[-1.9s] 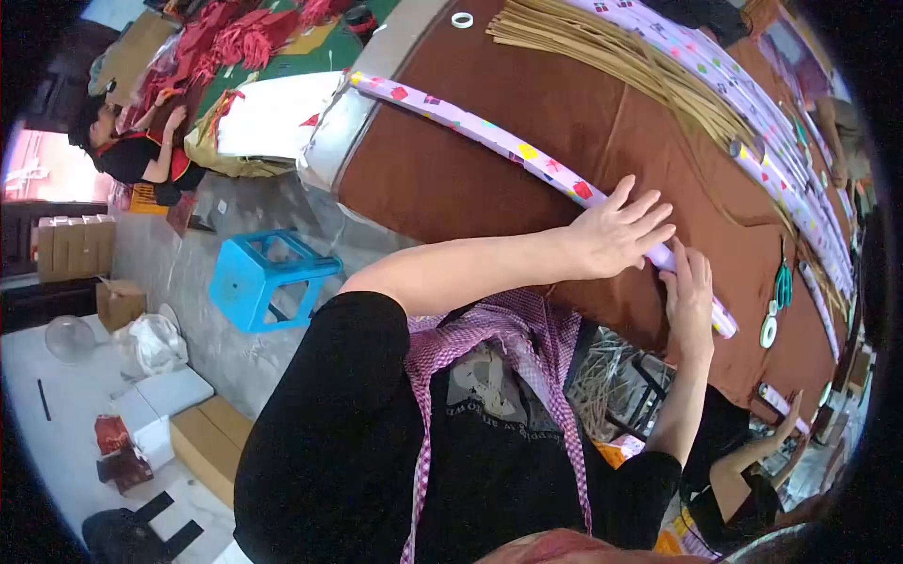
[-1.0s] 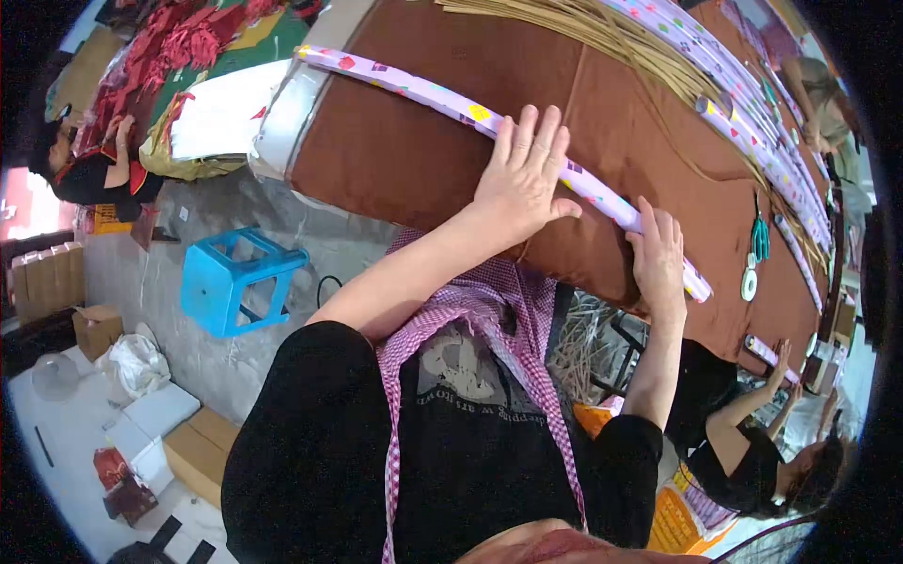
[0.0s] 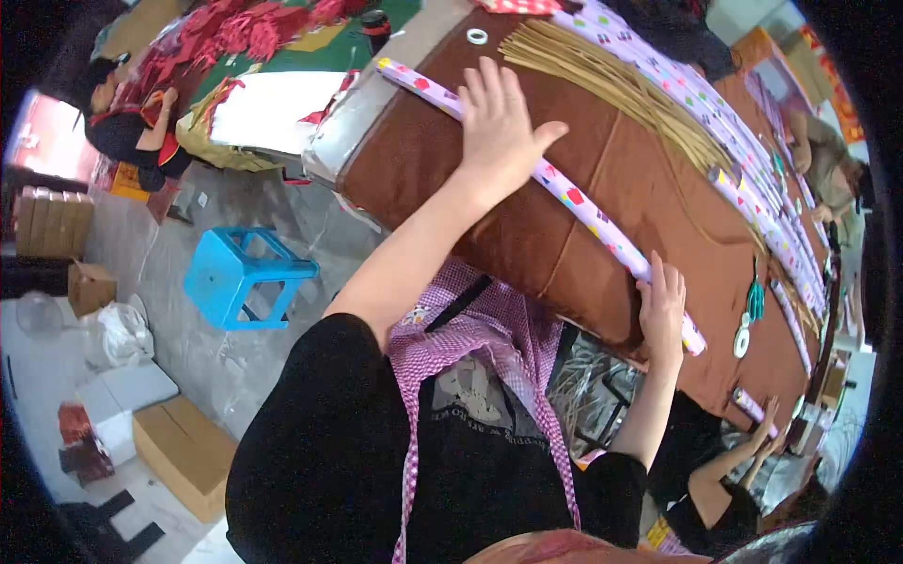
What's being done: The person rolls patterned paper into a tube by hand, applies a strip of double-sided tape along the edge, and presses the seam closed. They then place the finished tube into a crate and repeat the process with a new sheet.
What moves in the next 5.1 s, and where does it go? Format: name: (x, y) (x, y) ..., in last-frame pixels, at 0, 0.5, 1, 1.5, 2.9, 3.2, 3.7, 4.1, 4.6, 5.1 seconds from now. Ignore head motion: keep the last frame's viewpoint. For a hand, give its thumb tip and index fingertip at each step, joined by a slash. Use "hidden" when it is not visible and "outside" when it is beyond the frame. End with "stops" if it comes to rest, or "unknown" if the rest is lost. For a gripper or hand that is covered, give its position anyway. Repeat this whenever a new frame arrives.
lilac patterned paper tube: (564, 189) (565, 190) (575, 195) (584, 203) (580, 197) stops
left hand: (561, 129)/(499, 69) (536, 108)/(481, 70) (549, 115)/(514, 71) (551, 104)/(497, 67) (457, 76)/(424, 55) (461, 81)/(414, 49) (446, 63)/(416, 53) (434, 50)/(417, 50) (421, 46)/(416, 50) (469, 87)/(423, 39)
right hand: (645, 285)/(654, 255) (646, 283)/(655, 255) (644, 291)/(654, 265) (644, 305)/(655, 280) stops

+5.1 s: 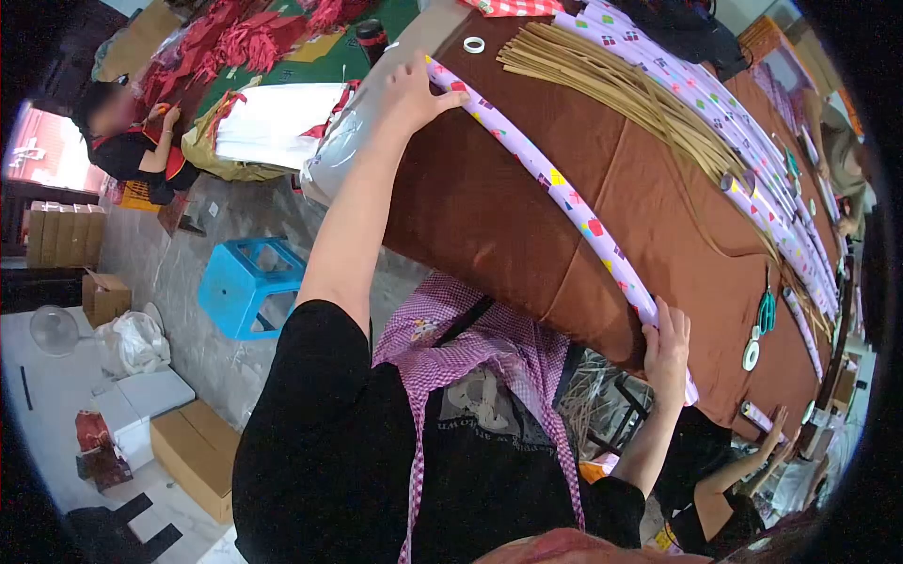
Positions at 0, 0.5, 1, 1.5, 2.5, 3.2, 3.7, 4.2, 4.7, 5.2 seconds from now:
lilac patterned paper tube: (581, 214) (587, 220) (595, 212) (583, 200) (580, 198) (598, 214) (606, 220) (587, 241) (573, 236) (586, 249)
left hand: (467, 102)/(416, 52) (469, 109)/(429, 58) (478, 100)/(486, 75) (470, 124)/(493, 97) (472, 123)/(489, 100) (468, 119)/(493, 99) (468, 122)/(490, 100) (441, 212)/(454, 183) (440, 215)/(451, 189) (424, 223)/(431, 177)
right hand: (652, 328)/(660, 299) (652, 329)/(660, 301) (671, 336)/(676, 306) (572, 206)/(584, 138) (522, 160)/(502, 132) (583, 219)/(584, 177) (591, 221)/(591, 191) (617, 260)/(620, 226) (555, 230)/(588, 192) (551, 241)/(584, 196)

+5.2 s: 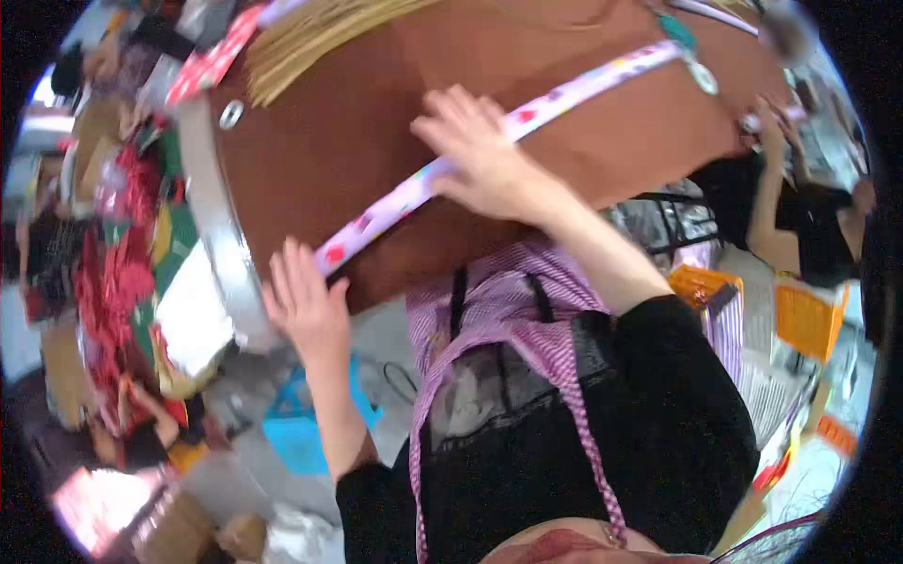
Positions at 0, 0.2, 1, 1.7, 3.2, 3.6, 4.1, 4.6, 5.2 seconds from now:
lilac patterned paper tube: (473, 155) (499, 137) (545, 115) (561, 104) (473, 63) (516, 58) (514, 70) (532, 67) (497, 77)
left hand: (340, 280)/(302, 248) (354, 269)/(309, 237) (388, 230)/(384, 193) (389, 229)/(380, 193) (377, 112)/(368, 87) (353, 138)/(350, 111) (339, 163)/(335, 136) (336, 167)/(331, 139) (343, 156)/(339, 132)
right hand: (439, 183)/(418, 122) (440, 193)/(427, 137) (539, 109)/(566, 58) (638, 72)/(660, 48) (448, 105)/(433, 41) (532, 95)/(536, 38) (635, 46)/(650, 18) (572, 21)/outside (658, 28)/(674, 7)

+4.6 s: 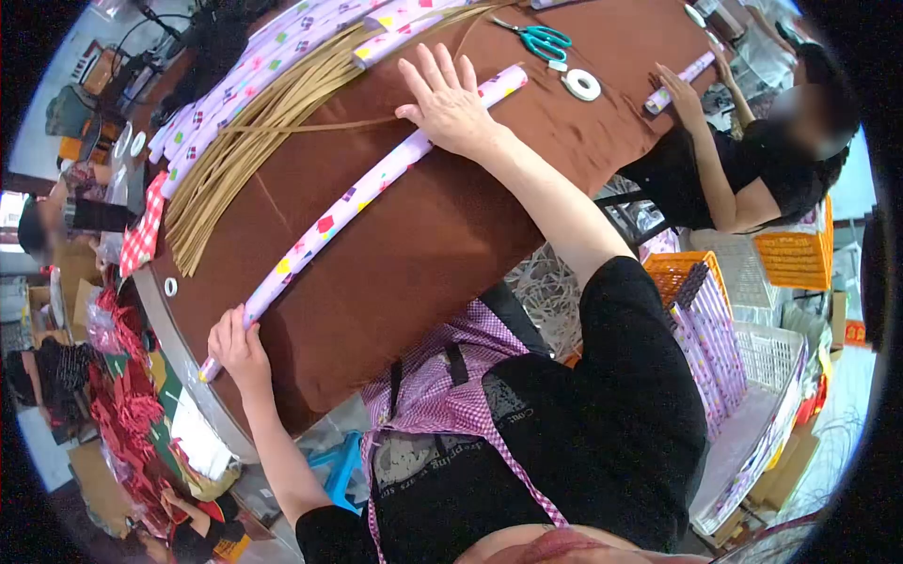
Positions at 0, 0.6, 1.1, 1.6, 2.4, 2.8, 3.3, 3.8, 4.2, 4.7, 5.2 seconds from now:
lilac patterned paper tube: (370, 185) (350, 206) (312, 226) (325, 206) (323, 221) (321, 193) (334, 141) (334, 120) (316, 132) (309, 128) (309, 128)
left hand: (252, 326)/(240, 306) (252, 319)/(241, 302) (256, 329)/(226, 314) (217, 381)/(192, 385) (195, 353)/(204, 361) (197, 316)/(180, 310) (239, 236)/(227, 218) (254, 221)/(230, 199) (262, 208)/(241, 189) (260, 214)/(237, 194) (261, 221)/(236, 200)
right hand: (397, 110)/(404, 60) (508, 56)/(519, 20) (404, 163)/(372, 151) (405, 156)/(376, 145) (411, 158)/(394, 139) (375, 117)/(373, 108) (393, 63)/(388, 54) (673, 206)/(673, 193) (673, 377)/(676, 378) (648, 396)/(652, 395) (622, 372)/(622, 370)

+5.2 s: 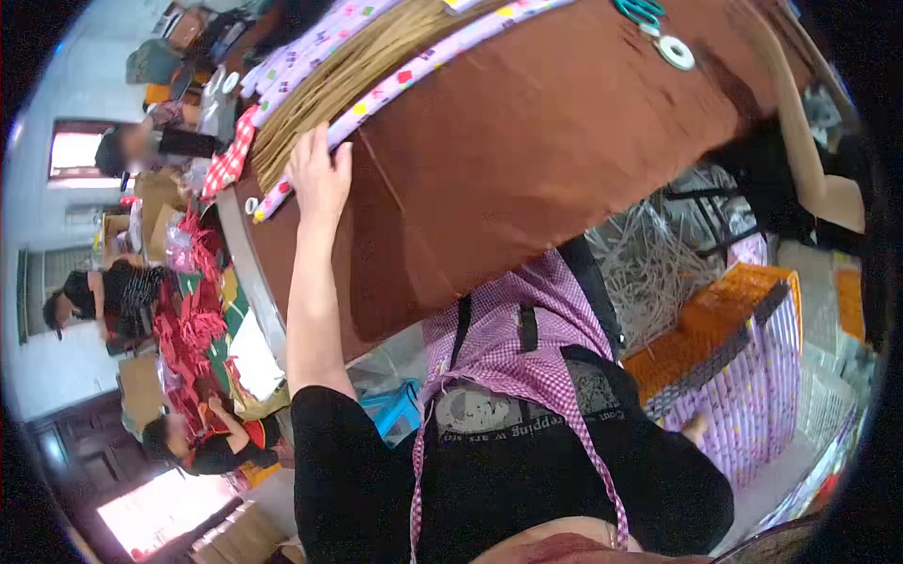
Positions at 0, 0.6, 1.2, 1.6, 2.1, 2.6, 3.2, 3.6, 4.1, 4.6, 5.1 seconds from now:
lilac patterned paper tube: hidden (675, 468) (716, 426) (688, 392) (658, 381) (571, 310) (450, 206) (492, 196) (510, 191) (442, 211) (457, 188)
white double-sided tape roll: (676, 52) (676, 52) (676, 52) (676, 52) (676, 52) (676, 52) (676, 52) (676, 52) (673, 52) (559, 94) (413, 176)
left hand: (345, 147)/(322, 125) (469, 216)/(470, 192) (472, 221)/(473, 193) (614, 332)/(634, 309) (611, 337)/(619, 326) (368, 282)/(371, 255) (367, 285)/(345, 266) (385, 273)/(367, 255) (386, 274)/(369, 253) (402, 262)/(380, 251) (413, 254)/(390, 248)
right hand: (685, 377)/(686, 376) (670, 431)/(677, 431) (703, 399)/(712, 395) (651, 351)/(659, 346) (610, 348)/(627, 327) (682, 382)/(686, 337) (513, 190)/(491, 171) (522, 208)/(517, 177) (687, 52)/(687, 47) (616, 18)/(611, 14) (400, 195)/(397, 188)

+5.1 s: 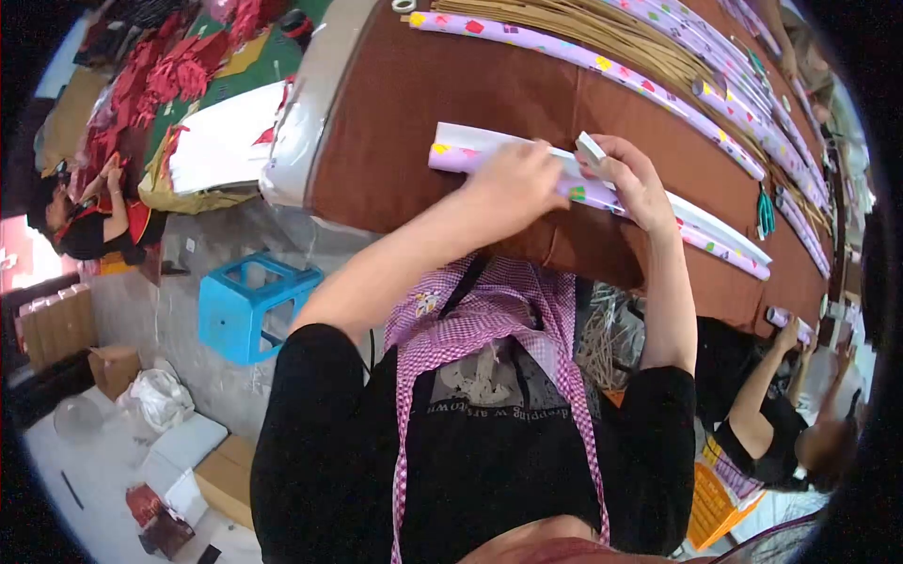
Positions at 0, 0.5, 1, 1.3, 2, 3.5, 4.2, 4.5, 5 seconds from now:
lilac patterned paper tube: (621, 197) (608, 191) (595, 184) (596, 179) (596, 179) (596, 179) (603, 179) stops
white double-sided tape roll: (590, 149) (572, 147) (490, 142) (487, 145) (492, 136) (522, 150) (524, 164) stops
left hand: (560, 208)/(548, 183) (462, 171)/(467, 154) (460, 173)/(462, 146) (467, 147)/(460, 133) (450, 127)/(445, 132) (441, 155)/(443, 146) (443, 141)/(438, 140) stops
right hand: (602, 163)/(585, 147) (584, 134)/(555, 128) (501, 146)/(507, 153) (495, 150)/(501, 151) (497, 154)/(501, 132) (516, 146)/(503, 128) (519, 153)/(512, 143) stops

